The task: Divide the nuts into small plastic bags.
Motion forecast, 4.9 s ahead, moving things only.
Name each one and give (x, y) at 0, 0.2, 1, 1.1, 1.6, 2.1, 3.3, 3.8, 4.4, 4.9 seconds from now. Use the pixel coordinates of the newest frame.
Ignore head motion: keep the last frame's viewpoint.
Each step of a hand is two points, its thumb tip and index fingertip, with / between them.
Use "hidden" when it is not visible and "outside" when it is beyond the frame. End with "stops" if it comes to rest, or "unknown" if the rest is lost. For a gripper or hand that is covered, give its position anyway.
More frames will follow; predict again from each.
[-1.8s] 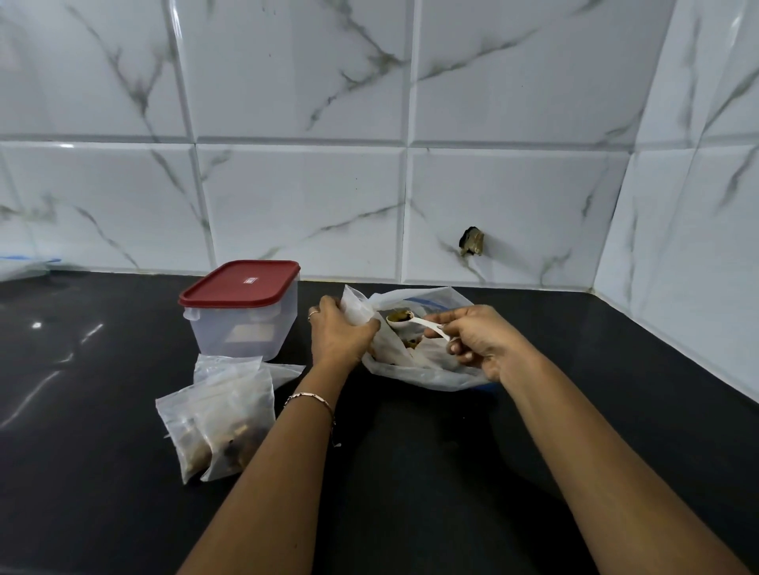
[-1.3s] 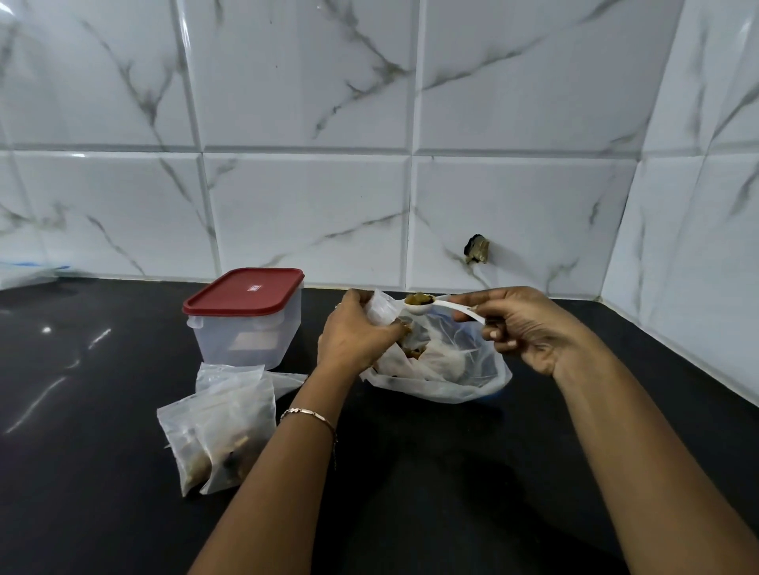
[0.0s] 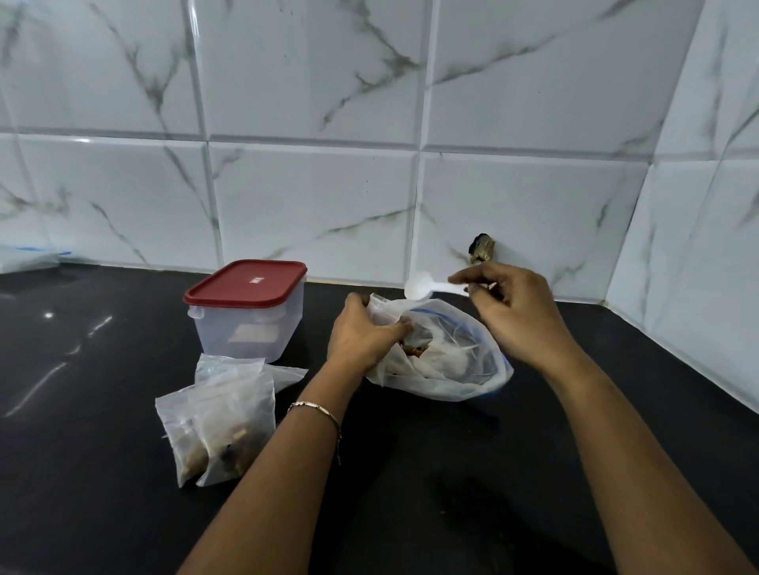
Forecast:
large blue-zip bag of nuts: (441, 352) (441, 352) (441, 352) (441, 352) (441, 352) (426, 371) (423, 363) (442, 360) (437, 355) (439, 361)
white plastic measuring spoon: (436, 287) (440, 331) (395, 335) (397, 338) (396, 341) (426, 336) (428, 345) (439, 353) (434, 348) (434, 344)
small clear plastic bag: (384, 322) (380, 331) (357, 355) (358, 357) (356, 358) (365, 362) (365, 356) (374, 354) (362, 341) (356, 340)
left hand: (413, 321)/(375, 298) (408, 327)/(375, 307) (387, 361)/(371, 346) (386, 366)/(370, 343) (374, 360)/(366, 344) (375, 376)/(353, 358) (378, 372)/(372, 359) (397, 367)/(395, 353) (390, 351)/(387, 344) (388, 349)/(387, 337)
right hand: (472, 283)/(447, 279) (455, 311)/(440, 321) (416, 347)/(399, 347) (430, 345)/(400, 342) (426, 340)/(400, 338) (451, 343)/(432, 327) (454, 341)/(436, 335) (461, 363)/(434, 351) (450, 358)/(427, 348) (440, 346)/(429, 345)

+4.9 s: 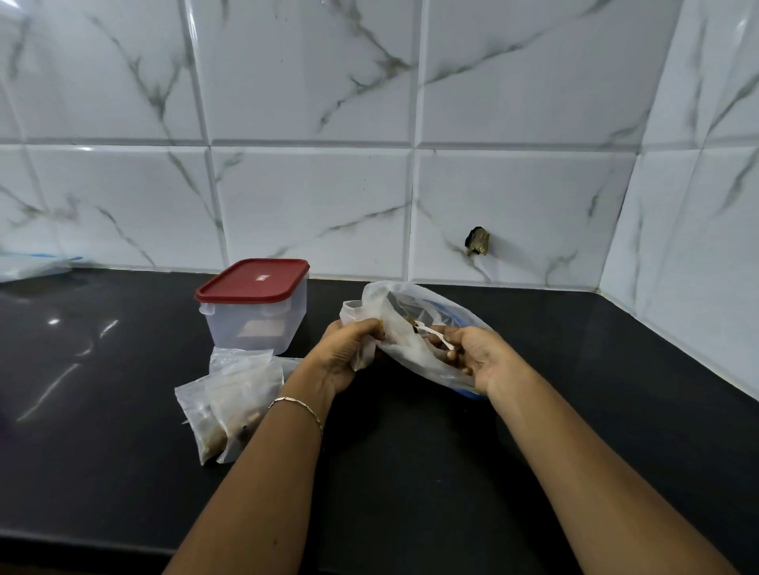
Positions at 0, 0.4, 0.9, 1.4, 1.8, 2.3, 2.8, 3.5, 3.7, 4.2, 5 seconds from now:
large blue-zip bag of nuts: (426, 336) (422, 341) (410, 345) (410, 345) (410, 345) (410, 345) (410, 345) (410, 342) (411, 343) (418, 339) (410, 346)
white plastic measuring spoon: (432, 332) (422, 320) (417, 305) (383, 304) (427, 305) (419, 315) (412, 323) (423, 341) (424, 345) (423, 334) (413, 311)
small clear plastic bag: (358, 331) (364, 340) (374, 324) (367, 324) (360, 343) (366, 343) (367, 342) (369, 346) (371, 343) (373, 330) (374, 332)
left hand: (388, 338)/(387, 327) (383, 340)/(364, 332) (395, 330)/(371, 313) (392, 321)/(370, 304) (389, 331)/(365, 321) (389, 336)/(368, 333) (385, 355)/(370, 344) (398, 353)/(373, 339) (396, 350)/(377, 337) (391, 339)/(388, 324) (390, 341)/(378, 322)
right hand: (437, 334)/(427, 333) (445, 327)/(431, 324) (445, 309)/(422, 305) (425, 326)/(398, 301) (447, 291)/(431, 290) (407, 327)/(406, 329) (442, 320)/(414, 313) (440, 350)/(420, 336) (442, 350)/(417, 343) (441, 337)/(417, 333) (434, 306)/(416, 308)

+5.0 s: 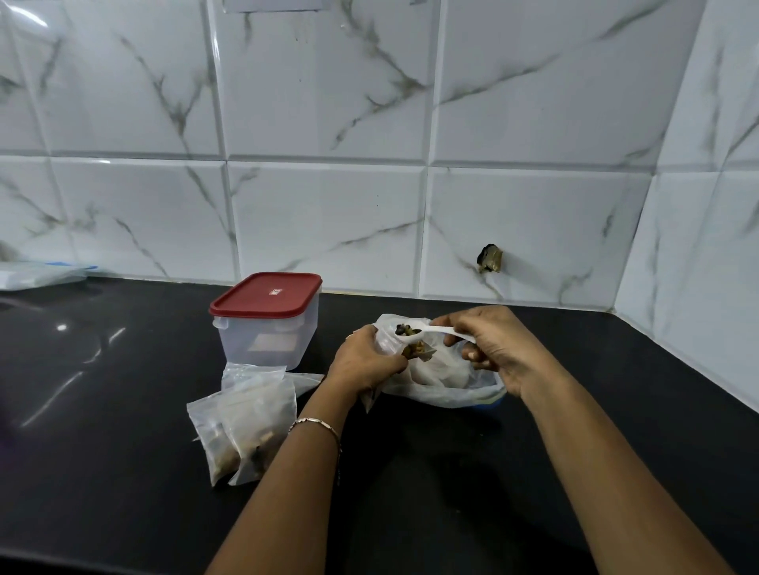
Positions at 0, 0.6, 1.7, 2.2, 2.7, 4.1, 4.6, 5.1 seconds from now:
white plastic measuring spoon: (428, 330) (399, 319) hidden hidden hidden (474, 396) stops
small clear plastic bag: (387, 350) (387, 348) (417, 383) (419, 405) (414, 403) (419, 410) stops
left hand: (404, 359)/(391, 339) (409, 331)/(389, 319) (450, 379)/(401, 352) (397, 372)/(402, 379) (390, 364)/(391, 366) (407, 369)/(408, 373) (414, 375)/(417, 374) (415, 379)/(417, 373)
right hand: (449, 326)/(431, 327) (432, 325)/(411, 317) (415, 387)/(413, 362) (439, 375)/(447, 365) (442, 367)/(450, 373) (433, 372)/(435, 374) (428, 377)/(429, 371) (419, 381)/(431, 378)

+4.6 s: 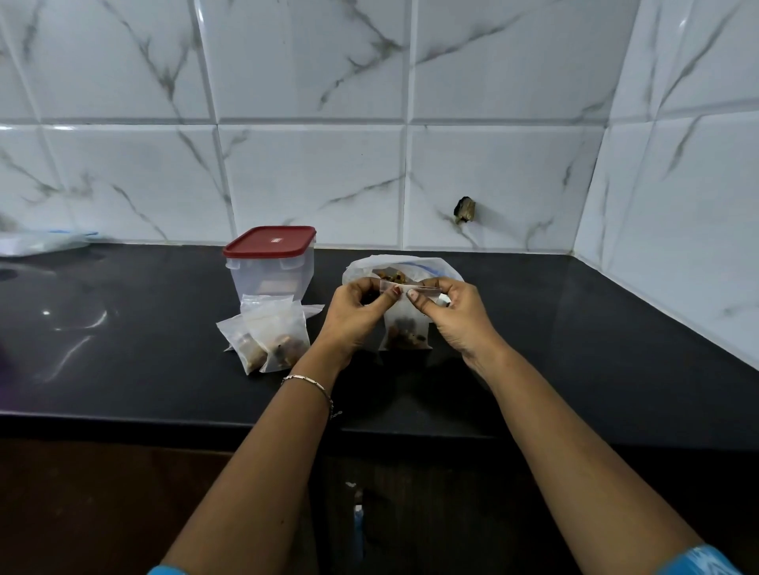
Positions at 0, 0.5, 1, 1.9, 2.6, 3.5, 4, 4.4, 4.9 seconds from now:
small clear plastic bag: (406, 319) (402, 320) (397, 315) (399, 311) (391, 316) (275, 351) (286, 347) (288, 343) (318, 333)
left hand: (398, 290)/(401, 289) (399, 292)/(401, 288) (393, 286)/(388, 287) (381, 282)/(382, 284) (370, 288)/(370, 291) (267, 309)/(257, 313) (270, 316)/(262, 317) (281, 307)/(251, 298) (408, 323)/(395, 302)
right hand: (409, 291)/(410, 286) (402, 294)/(411, 291) (412, 280)/(414, 281) (426, 275)/(433, 284) (399, 312)/(400, 308) (310, 331)/(324, 321) (304, 363)/(326, 313) (314, 352)/(332, 314) (464, 316)/(485, 309)

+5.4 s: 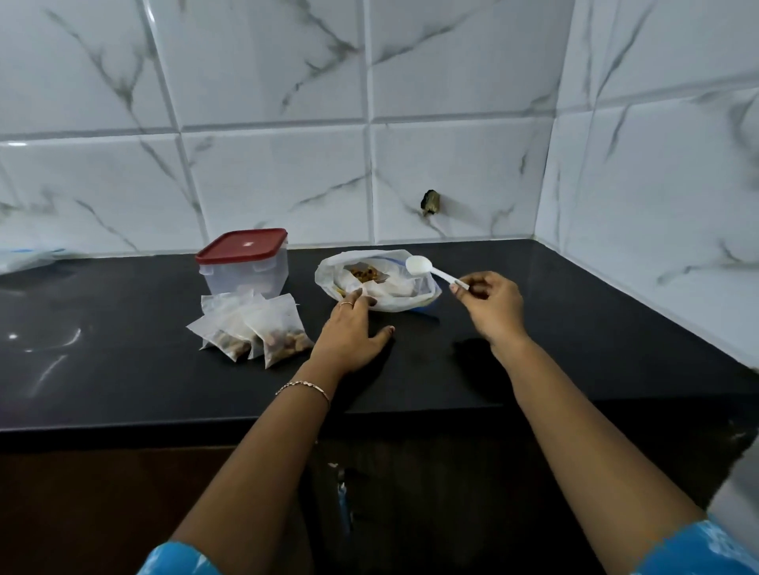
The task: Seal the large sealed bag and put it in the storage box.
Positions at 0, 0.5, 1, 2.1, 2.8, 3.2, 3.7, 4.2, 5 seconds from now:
large blue-zip bag of nuts: (377, 280) (377, 280) (378, 280) (381, 268) (385, 264) (378, 256) (371, 252) (369, 255) (378, 230)
white plastic measuring spoon: (435, 272) (458, 326) stops
left hand: (391, 326)/(373, 296) (376, 315)/(363, 294) (348, 286)/(318, 270) (347, 264)/(356, 237) (366, 240)/(344, 253) (338, 226)/(331, 231) (320, 217)/(325, 205) (295, 231)/(315, 219) (312, 186)/(332, 187)
right hand: (451, 285)/(459, 284) (478, 331)/(479, 316) (435, 281)/(445, 282) (435, 231)/(421, 230) (446, 213)/(441, 206) (429, 213)/(428, 213) (438, 198)/(451, 192) (463, 203)/(445, 192) (450, 177)/(438, 167)

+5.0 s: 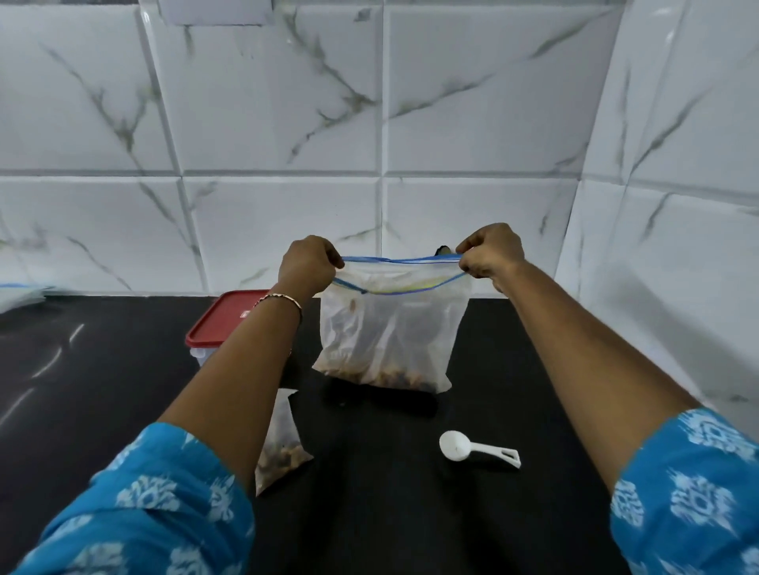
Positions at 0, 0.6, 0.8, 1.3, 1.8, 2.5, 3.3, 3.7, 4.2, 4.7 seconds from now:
large blue-zip bag of nuts: (389, 324) (400, 298) (404, 284) (409, 271) (411, 274) (415, 270) (416, 269) (414, 270) (410, 267) (401, 268)
left hand: (318, 265)/(340, 265) (314, 237)/(326, 237) (314, 227)/(316, 217) (331, 230)/(331, 223) (338, 235)/(339, 234) (349, 225)/(348, 220) (409, 228)/(404, 223) (411, 225)/(404, 219) (401, 219)/(398, 215) (351, 220)/(351, 220)
right hand: (471, 266)/(459, 255) (486, 234)/(476, 228) (483, 211)/(475, 209) (476, 232)/(472, 212) (484, 224)/(488, 215) (473, 217)/(478, 212) (462, 213)/(463, 205) (422, 226)/(415, 219) (419, 208)/(420, 212) (416, 214)/(414, 209)

